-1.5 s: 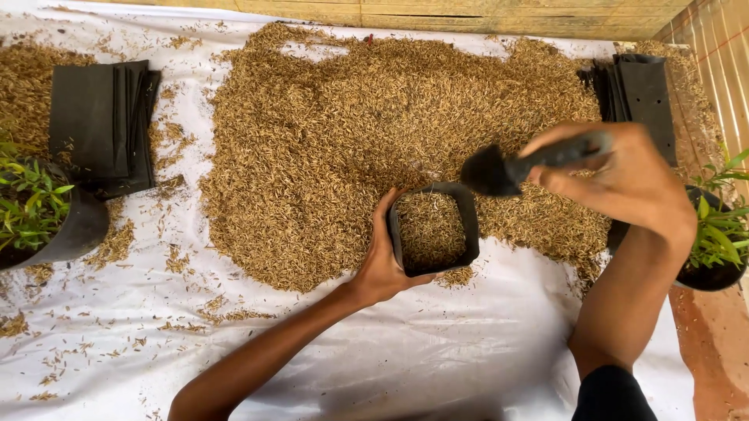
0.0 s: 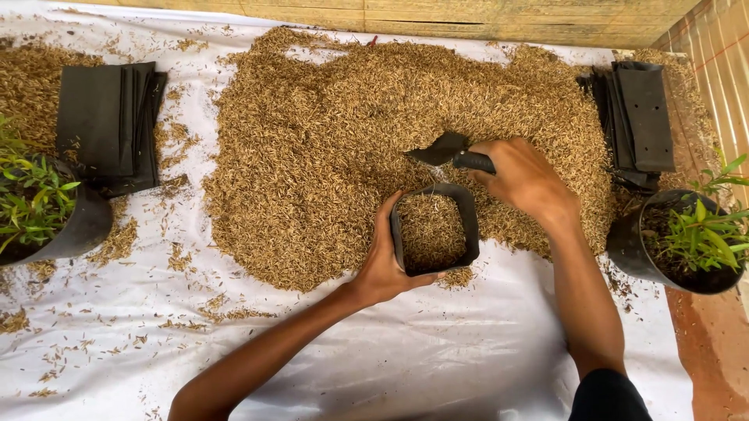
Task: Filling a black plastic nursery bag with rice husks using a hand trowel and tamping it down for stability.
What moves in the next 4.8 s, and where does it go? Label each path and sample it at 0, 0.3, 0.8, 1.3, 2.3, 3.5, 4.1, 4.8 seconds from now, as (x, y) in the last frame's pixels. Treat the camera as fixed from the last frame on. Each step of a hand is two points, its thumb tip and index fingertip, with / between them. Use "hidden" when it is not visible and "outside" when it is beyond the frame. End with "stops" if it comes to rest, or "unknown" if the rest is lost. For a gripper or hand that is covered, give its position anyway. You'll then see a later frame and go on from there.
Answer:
black hand trowel: (452, 154) (443, 160) (421, 164) (491, 192) (475, 235) (543, 204) (446, 149) (441, 151)
right hand: (478, 178)/(472, 176) (441, 179)/(458, 196) (441, 180)/(442, 182) (529, 213)/(519, 194) (513, 253)/(503, 228) (571, 219)/(574, 210) (466, 164)/(463, 149) (481, 171)/(461, 148)

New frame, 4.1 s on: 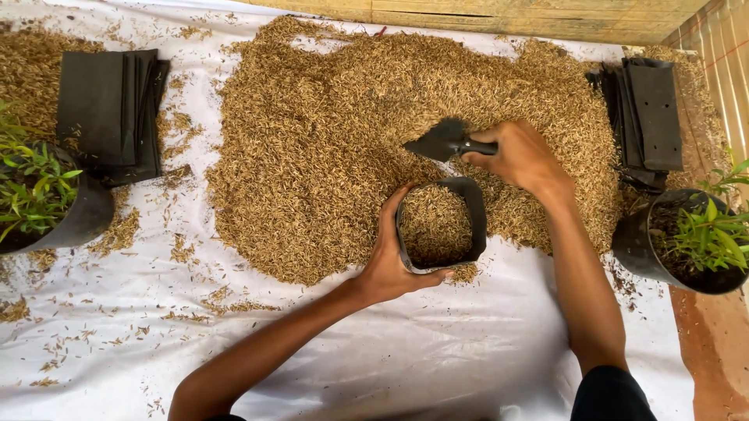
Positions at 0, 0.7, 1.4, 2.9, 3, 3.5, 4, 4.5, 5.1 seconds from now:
black hand trowel: (453, 143) (449, 145) (494, 211) (473, 226) (471, 221) (469, 220) (480, 212) (482, 206) (507, 193)
right hand: (473, 158)/(470, 142) (490, 165)/(470, 142) (534, 225)/(508, 195) (456, 223)/(468, 238) (461, 215)/(467, 229) (456, 210)/(447, 218) (468, 196)/(452, 202) (470, 185)/(456, 197) (503, 171)/(487, 178)

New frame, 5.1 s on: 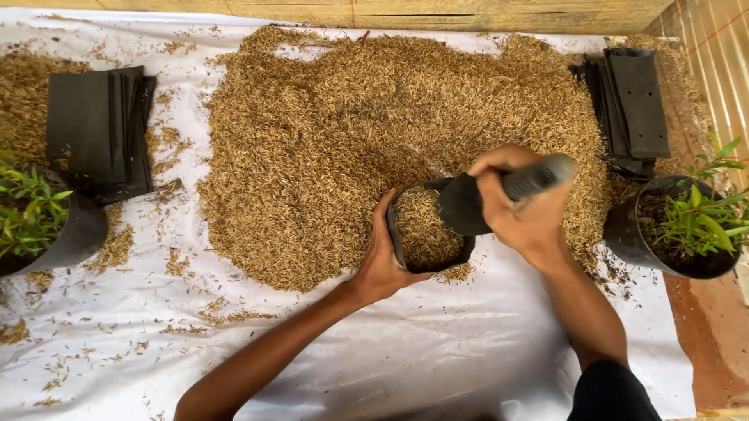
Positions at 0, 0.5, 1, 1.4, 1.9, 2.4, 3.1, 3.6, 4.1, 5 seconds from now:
black hand trowel: (491, 193) (482, 192) (453, 160) (457, 160) (443, 175) (432, 192) (465, 211) (457, 231) (445, 239) (447, 202)
right hand: (487, 171)/(471, 178) (474, 167)/(459, 176) (439, 139)/(436, 158) (444, 137)/(438, 148) (429, 156)/(417, 167) (418, 171)/(408, 186) (453, 191)/(439, 210) (441, 214)/(434, 233) (436, 214)/(424, 239) (436, 180)/(427, 195)

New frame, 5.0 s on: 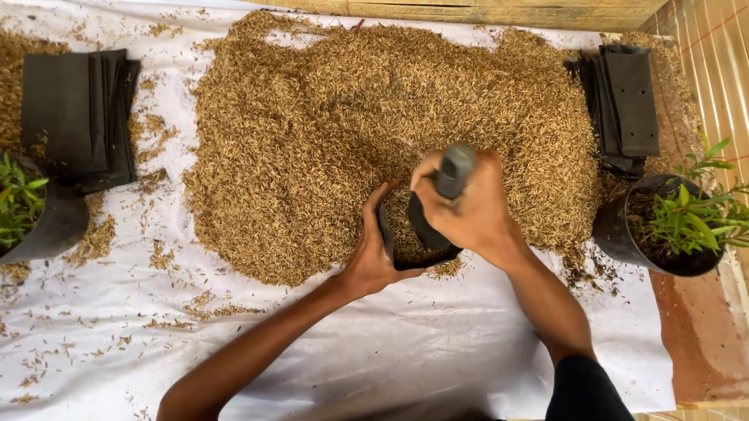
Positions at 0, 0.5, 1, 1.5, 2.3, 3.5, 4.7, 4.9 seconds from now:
open black plastic nursery bag: (414, 227) (406, 235) (417, 229) (423, 229) (431, 227) (428, 224) (432, 219) (430, 219)
black hand trowel: (439, 199) (429, 211) (445, 195) (458, 192) (447, 168) (468, 170) (455, 160) (463, 166)
right hand: (428, 176)/(419, 191) (413, 197)/(410, 212) (429, 172)/(423, 184) (445, 168)/(439, 185) (434, 152)/(442, 174) (460, 146)/(444, 152) (451, 137)/(436, 147) (462, 143)/(447, 148)

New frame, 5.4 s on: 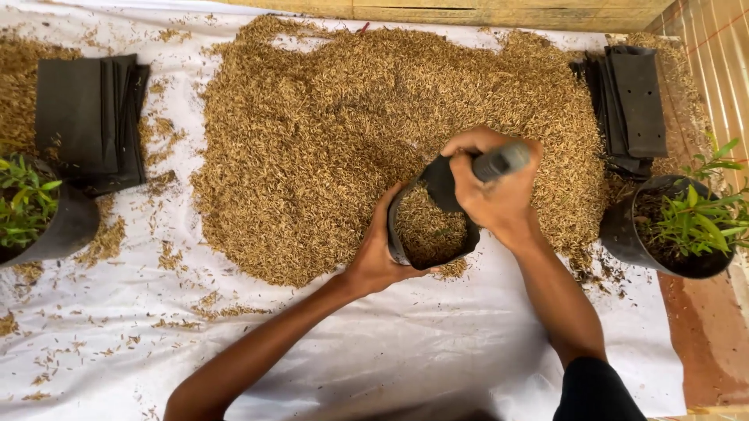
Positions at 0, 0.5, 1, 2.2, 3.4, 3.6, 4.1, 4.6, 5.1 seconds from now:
open black plastic nursery bag: (432, 223) (426, 225) (421, 226) (420, 241) (431, 222) (432, 224) (431, 221) stops
black hand trowel: (467, 173) (460, 191) (463, 210) (425, 205) (494, 200) (458, 174) (464, 176) (467, 184) (460, 200)
right hand: (460, 152)/(444, 159) (448, 168)/(433, 181) (451, 184)/(433, 192) (413, 195)/(403, 203) (480, 176)/(464, 188) (447, 158)/(435, 167) (457, 155)/(445, 163) (456, 159)/(446, 172) (453, 175)/(439, 192)

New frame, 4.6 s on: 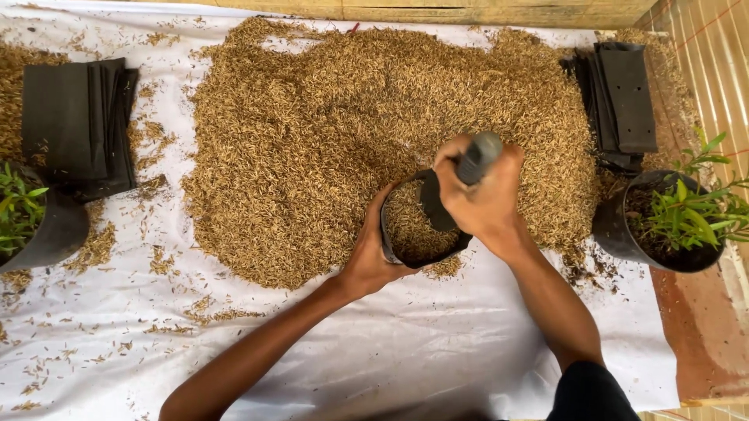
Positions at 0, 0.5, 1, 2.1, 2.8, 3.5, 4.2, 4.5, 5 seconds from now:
open black plastic nursery bag: (424, 221) (419, 222) (417, 220) (424, 219) (425, 217) (428, 212) (397, 208) (309, 203) (311, 222)
black hand trowel: (456, 182) (449, 198) (446, 212) (443, 173) (452, 176) (571, 257) (500, 230) (443, 273) (401, 213)
left hand: (427, 265)/(393, 182) (429, 264)/(394, 182) (430, 262)/(393, 182) (426, 261)/(393, 181) (426, 264)/(393, 182) (434, 262)/(384, 181) (418, 283)/(366, 200) (355, 281)/(315, 227) (342, 289)/(310, 229)
right hand: (445, 158)/(435, 171) (441, 173)/(428, 191) (435, 188)/(424, 204) (438, 156)/(421, 167) (443, 157)/(429, 167) (594, 261)/(586, 250) (522, 222)/(508, 221) (470, 259)/(459, 261) (416, 206)/(403, 203)

